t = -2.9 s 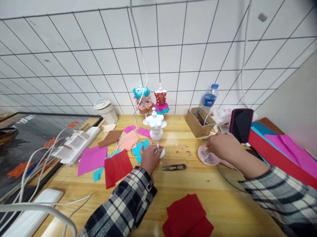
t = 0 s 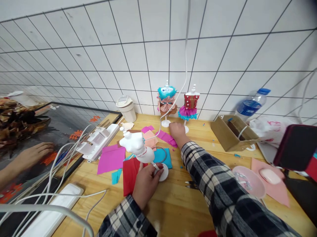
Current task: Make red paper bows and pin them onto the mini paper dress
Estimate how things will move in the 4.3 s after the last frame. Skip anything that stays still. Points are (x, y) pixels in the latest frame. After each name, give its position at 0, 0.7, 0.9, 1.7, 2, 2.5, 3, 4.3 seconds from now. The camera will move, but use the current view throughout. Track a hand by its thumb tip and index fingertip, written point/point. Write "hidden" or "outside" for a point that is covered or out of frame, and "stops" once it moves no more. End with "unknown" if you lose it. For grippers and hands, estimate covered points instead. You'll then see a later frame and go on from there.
bare white mini mannequin: (141, 150) (143, 156) (173, 141) (205, 126) (205, 127) (213, 129) (239, 131) (210, 126)
black thread snips: (192, 185) (192, 185) (192, 185) (197, 185) (209, 196) (211, 206) stops
long red crepe paper sheet: (207, 234) (207, 234) (207, 234) (207, 234) outside outside outside outside
left hand: (161, 170)/(163, 168) (163, 176)/(165, 173) (184, 169)/(185, 167) (200, 155)/(196, 146) outside (190, 220)/(199, 218) (216, 150)/(212, 138) (184, 168)/(184, 168)

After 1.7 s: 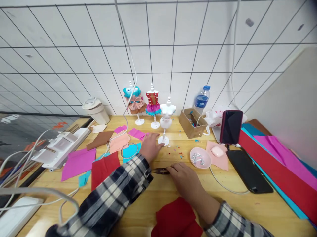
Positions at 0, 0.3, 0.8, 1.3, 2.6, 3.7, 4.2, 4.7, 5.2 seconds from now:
bare white mini mannequin: (166, 120) (166, 121) (172, 121) (190, 121) (166, 119) stops
black thread snips: (161, 171) (167, 176) (162, 181) stops
long red crepe paper sheet: (176, 219) (185, 219) (167, 223) stops
left hand: (164, 145)/(162, 138) outside/(181, 229) (150, 200)/(159, 196) (177, 139)/(175, 130) (152, 159)/(153, 159) (144, 181)/(149, 179) (147, 184)/(151, 182) stops
right hand: (175, 174)/(168, 170) (176, 171)/(170, 162) (175, 156)/(168, 147) (171, 155)/(170, 151) (196, 177)/(190, 169) (167, 169)/(162, 166) (182, 153)/(178, 151) (201, 121)/(199, 115) (204, 143)/(197, 142)

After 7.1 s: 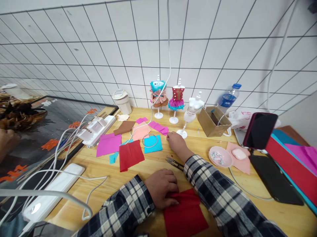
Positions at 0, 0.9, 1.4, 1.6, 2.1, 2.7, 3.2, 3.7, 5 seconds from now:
black thread snips: (176, 164) (176, 164) (183, 145) (190, 144) (201, 156) (201, 156) (187, 149) (192, 166) (195, 173)
long red crepe paper sheet: (184, 213) (185, 179) (188, 186) (178, 176) (175, 179) (177, 193) (163, 168) (165, 173) (176, 175)
left hand: (180, 206)/(177, 195) (178, 174)/(183, 163) (177, 200)/(190, 190) (166, 189)/(180, 179) (161, 175)/(173, 153) (172, 190)/(179, 170) (160, 173)/(164, 170) (163, 170)/(166, 165) (172, 166)/(175, 162)
right hand: (169, 138)/(168, 138) (222, 117)/(220, 113) (185, 156)/(179, 150) (189, 153)/(185, 149) (177, 169)/(172, 164) (182, 167)/(175, 166) (189, 150)/(187, 143) (195, 167)/(191, 165) (196, 166)/(198, 174)

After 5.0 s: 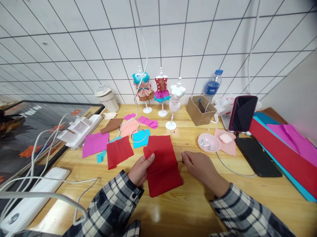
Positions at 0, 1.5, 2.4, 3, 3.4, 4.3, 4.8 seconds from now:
black thread snips: (182, 161) (179, 156) (179, 159) (177, 158) (175, 157) stops
left hand: (157, 157)/(163, 153) (158, 162)/(155, 142) (158, 163)/(158, 147) (162, 163)/(154, 142) (162, 162)/(152, 142) stops
right hand: (184, 154)/(186, 162) (181, 149)/(185, 157) (179, 151)/(184, 159) (178, 152)/(182, 161) (176, 150)/(180, 156) stops

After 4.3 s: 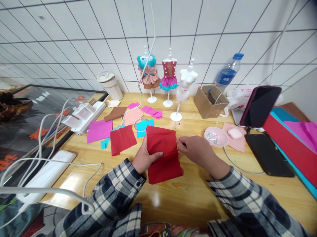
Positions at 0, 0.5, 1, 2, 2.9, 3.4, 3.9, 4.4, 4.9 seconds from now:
right hand: (179, 142)/(183, 148) (180, 142)/(183, 149) (179, 142)/(183, 149) (178, 142)/(182, 148) (178, 140)/(180, 140) (177, 143)/(180, 143) stops

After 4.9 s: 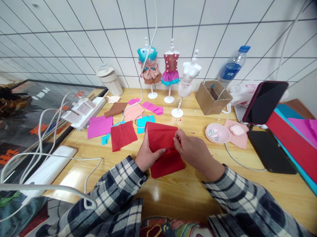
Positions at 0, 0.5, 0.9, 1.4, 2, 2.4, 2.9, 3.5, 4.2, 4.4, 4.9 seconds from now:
left hand: (167, 149)/(154, 126) (168, 149)/(155, 127) (166, 147)/(150, 124) (166, 148)/(151, 125) (168, 150)/(151, 125) (168, 151)/(147, 124) (170, 151)/(147, 123) (171, 152)/(148, 123) (172, 153)/(150, 124) stops

